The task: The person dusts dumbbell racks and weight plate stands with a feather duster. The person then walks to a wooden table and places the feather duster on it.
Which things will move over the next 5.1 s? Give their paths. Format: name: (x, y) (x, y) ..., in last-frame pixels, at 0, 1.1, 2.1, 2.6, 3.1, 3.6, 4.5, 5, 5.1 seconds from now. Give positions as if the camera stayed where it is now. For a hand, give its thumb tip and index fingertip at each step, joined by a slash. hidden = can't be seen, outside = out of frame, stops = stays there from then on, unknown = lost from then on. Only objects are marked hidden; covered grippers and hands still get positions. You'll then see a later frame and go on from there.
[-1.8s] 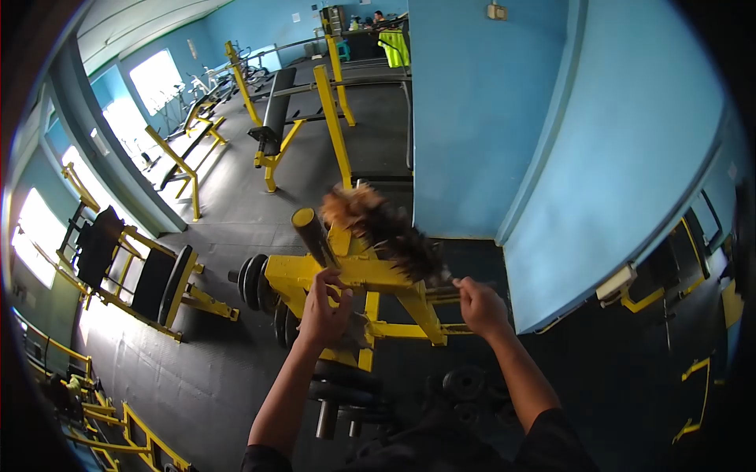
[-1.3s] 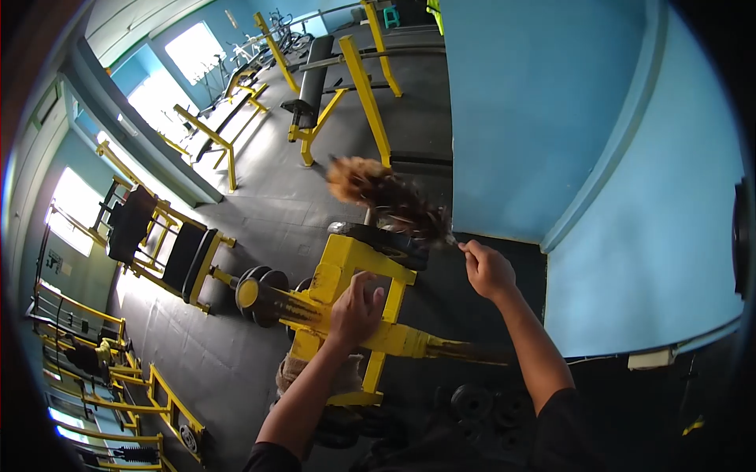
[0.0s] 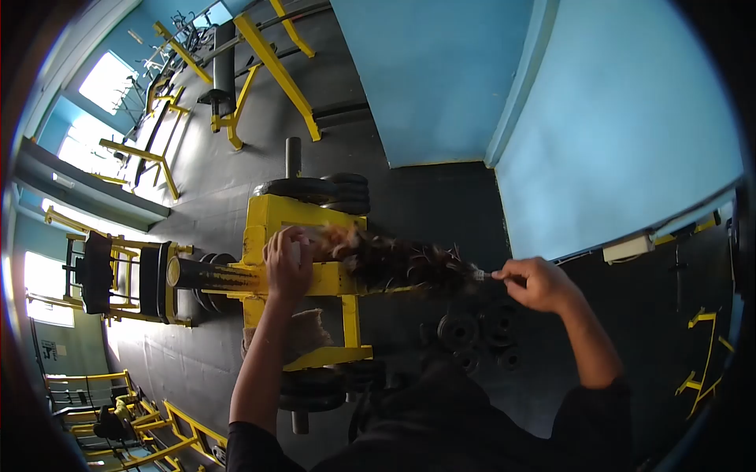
brown feather duster: (392, 260) (360, 324) (452, 272) (397, 296) (399, 288) (496, 295) (427, 325) (430, 313) (416, 313)
left hand: (304, 245)/(298, 233) (381, 390)/(380, 382) (384, 373)/(380, 365) (390, 365)/(387, 353) (434, 270)/(433, 259) (427, 256)/(417, 254) (417, 252)/(407, 250) (423, 297)/(418, 280) (413, 335)/(404, 316)
right hand: (509, 281)/(503, 277) (467, 364)/(457, 356) (530, 345)/(529, 340) (410, 364)/(411, 359) (412, 352)/(413, 347) (482, 343)/(483, 342) (439, 357)/(439, 357) (496, 329)/(492, 323) (494, 329)/(491, 323)

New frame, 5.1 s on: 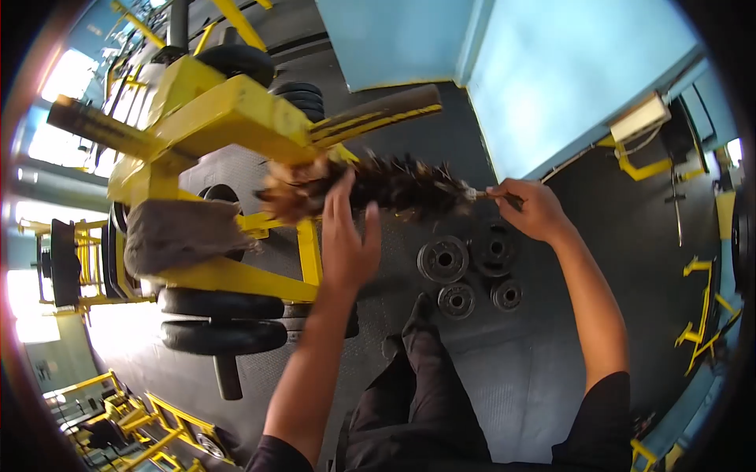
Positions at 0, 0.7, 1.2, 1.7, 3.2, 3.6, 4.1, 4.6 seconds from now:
brown feather duster: (376, 186) (360, 212) (343, 250) (340, 231) (294, 216) (275, 250) (302, 198) (331, 233)
left hand: (372, 208)/(353, 176) (355, 345)/(342, 328) (357, 322)/(344, 307) (368, 321)/(355, 307) (359, 314)/(345, 301) (354, 330)/(341, 318) (350, 339)/(338, 326) (336, 353)/(323, 340)
right hand: (500, 202)/(492, 195) (396, 253)/(396, 249) (393, 296)/(392, 292) (388, 270)/(389, 266) (331, 254)/(331, 252) (322, 267)/(321, 265) (346, 235)/(343, 227) (389, 297)/(389, 290)

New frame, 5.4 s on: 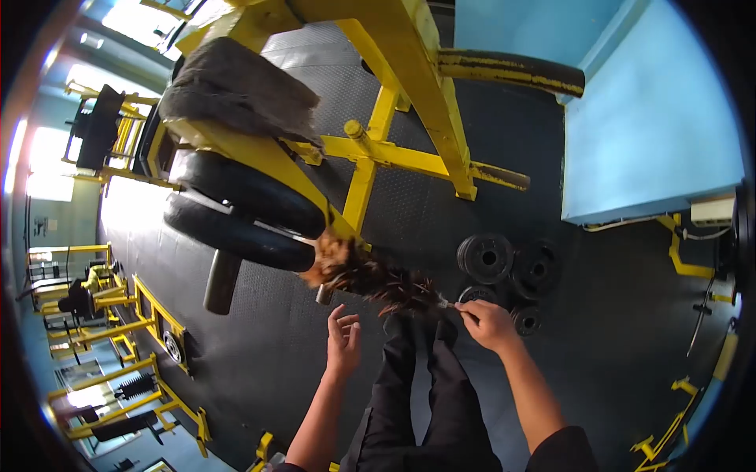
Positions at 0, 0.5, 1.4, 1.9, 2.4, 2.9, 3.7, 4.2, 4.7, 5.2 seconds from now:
brown feather duster: (376, 278) (367, 319) (250, 318) (227, 291) (206, 236) (223, 111) (234, 101) (225, 90) (234, 156) (233, 126)
left hand: (356, 325)/(342, 307) (341, 366)/(327, 354) (267, 425)/(259, 414) (217, 402)/(211, 392) (170, 317)/(170, 308) (165, 226)/(168, 219) (175, 172)/(181, 167) (181, 153)/(187, 149) (180, 146)/(187, 141) (181, 139)/(188, 133)
right hand: (466, 315)/(461, 309) (415, 330)/(411, 325) (292, 345)/(292, 338) (257, 330)/(260, 326) (218, 269)/(218, 271) (214, 158)/(222, 149) (221, 128)/(232, 118) (211, 112)/(222, 105) (207, 178)/(223, 169) (177, 186)/(189, 169)

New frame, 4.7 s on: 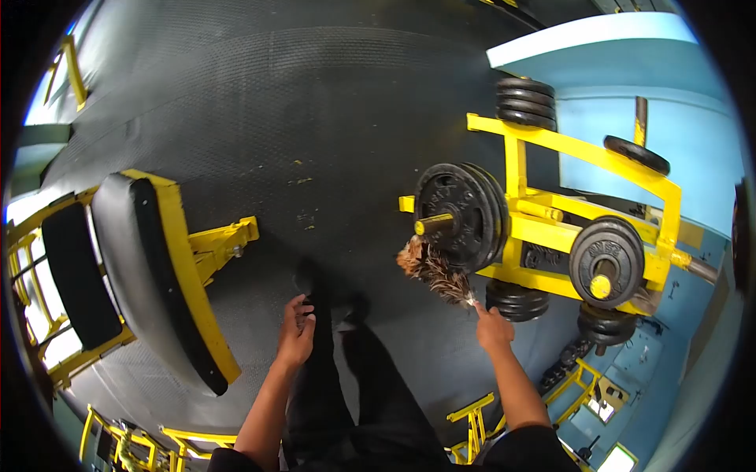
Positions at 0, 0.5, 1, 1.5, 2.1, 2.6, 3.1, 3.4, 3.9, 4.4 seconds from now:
brown feather duster: (437, 274) (524, 264) (538, 288) (578, 323) (671, 236) (574, 208) (556, 209) (604, 246) (496, 144) (526, 151)
left hand: (312, 319)/(303, 299) (350, 317)/(347, 295) (377, 345)/(376, 323) (446, 351)/(438, 341) (429, 125)/(438, 127) (471, 16)/(469, 17) (510, 17)/(505, 19) (517, 31)/(516, 34) (492, 25)/(491, 29) (472, 9)/(473, 13)
right hand: (486, 326)/(480, 304) (530, 359)/(536, 337) (521, 374)/(534, 355) (527, 401)/(545, 386) (624, 353)/(642, 329) (529, 246)/(543, 245) (516, 221)/(529, 230) (551, 188)/(562, 212) (477, 129)/(476, 127) (504, 121)/(504, 126)

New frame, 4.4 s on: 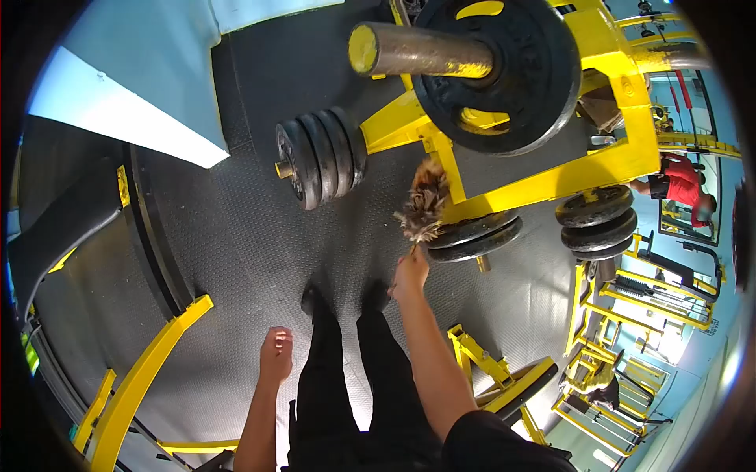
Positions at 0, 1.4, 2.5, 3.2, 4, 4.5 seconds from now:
brown feather duster: (424, 204) (405, 175) (444, 146) (300, 181) (220, 205) (281, 238)
left hand: (289, 339)/(290, 335) (321, 320)/(321, 316) (311, 326)/(312, 321) (295, 326)/(297, 322) (258, 343)/(258, 338) (254, 346)/(254, 342)
right hand: (410, 256)/(408, 245) (449, 229)/(446, 214) (497, 307)/(500, 271) (383, 274)/(374, 244) (242, 191)/(250, 185) (328, 240)/(331, 231)

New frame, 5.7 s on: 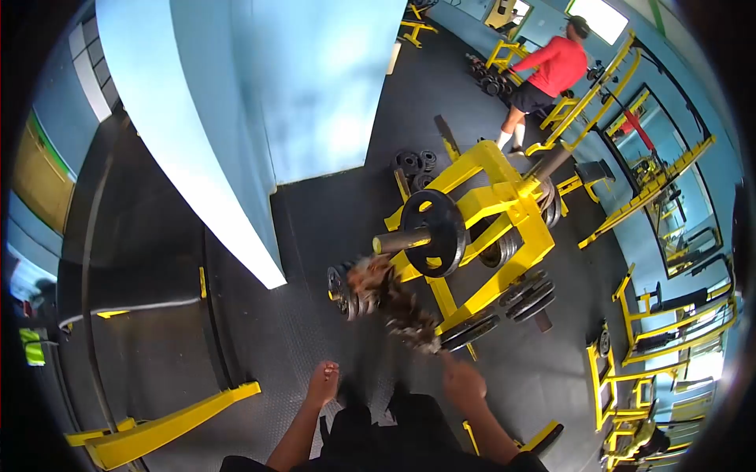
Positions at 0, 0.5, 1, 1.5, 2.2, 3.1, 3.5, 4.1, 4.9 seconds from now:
brown feather duster: (396, 304) (452, 291) (446, 232) (524, 197) (467, 137) (384, 187) (419, 210) (395, 149) (477, 333)
left hand: (336, 371)/(336, 368) (336, 372)/(336, 368) (372, 339)/(370, 336) (413, 277)/(409, 269) (423, 242)/(418, 224) (414, 240)/(417, 224) (413, 241)/(417, 224) (415, 243)/(420, 224) (439, 264)/(443, 248)
right hand: (445, 374)/(443, 355) (514, 370)/(510, 354) (492, 314)/(489, 289) (538, 299)/(539, 277) (528, 173)/(520, 160) (412, 189)/(412, 189) (434, 198)/(438, 198) (435, 162)/(431, 163) (462, 410)/(460, 420)

